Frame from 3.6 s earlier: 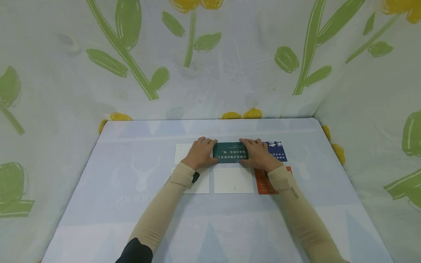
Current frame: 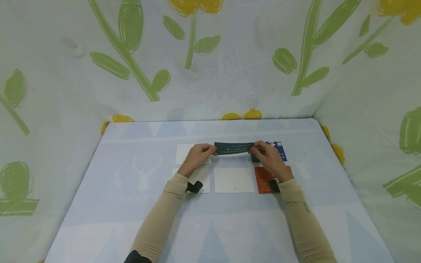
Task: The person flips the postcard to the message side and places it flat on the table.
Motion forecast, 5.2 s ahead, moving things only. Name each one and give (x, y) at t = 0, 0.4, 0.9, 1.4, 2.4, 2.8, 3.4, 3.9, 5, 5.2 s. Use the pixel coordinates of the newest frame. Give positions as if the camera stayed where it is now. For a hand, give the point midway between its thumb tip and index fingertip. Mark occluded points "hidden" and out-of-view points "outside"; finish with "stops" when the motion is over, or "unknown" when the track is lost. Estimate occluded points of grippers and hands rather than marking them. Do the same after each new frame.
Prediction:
left hand: (216, 150) (215, 148) (215, 150) (215, 150) (215, 155) (215, 155) (217, 156) (217, 155) (233, 158) (239, 163)
right hand: (250, 149) (251, 147) (250, 148) (248, 151) (244, 158) (245, 158) (245, 159) (245, 158) (285, 158) (292, 162)

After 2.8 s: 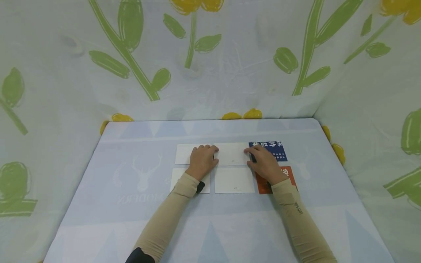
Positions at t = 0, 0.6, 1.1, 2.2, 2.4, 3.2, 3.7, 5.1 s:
left hand: (216, 155) (217, 155) (217, 154) (234, 158) (239, 164) (258, 180) stops
right hand: (245, 158) (245, 159) (246, 158) (285, 158) (293, 162) (293, 171) (287, 176) (293, 171)

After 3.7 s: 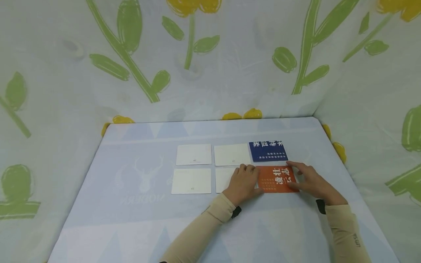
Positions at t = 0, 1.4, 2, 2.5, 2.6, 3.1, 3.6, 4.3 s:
right hand: (287, 175) (294, 170) (297, 170) (295, 177) (295, 176) (296, 175) stops

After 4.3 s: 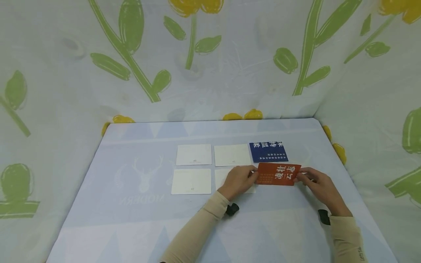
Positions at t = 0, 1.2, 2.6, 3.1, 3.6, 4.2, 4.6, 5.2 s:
left hand: (257, 174) (259, 171) (261, 179) (260, 180) (260, 181) (261, 180) (260, 167) (255, 152)
right hand: (297, 174) (298, 171) (294, 177) (293, 178) (294, 180) (295, 177) (301, 166) (290, 154)

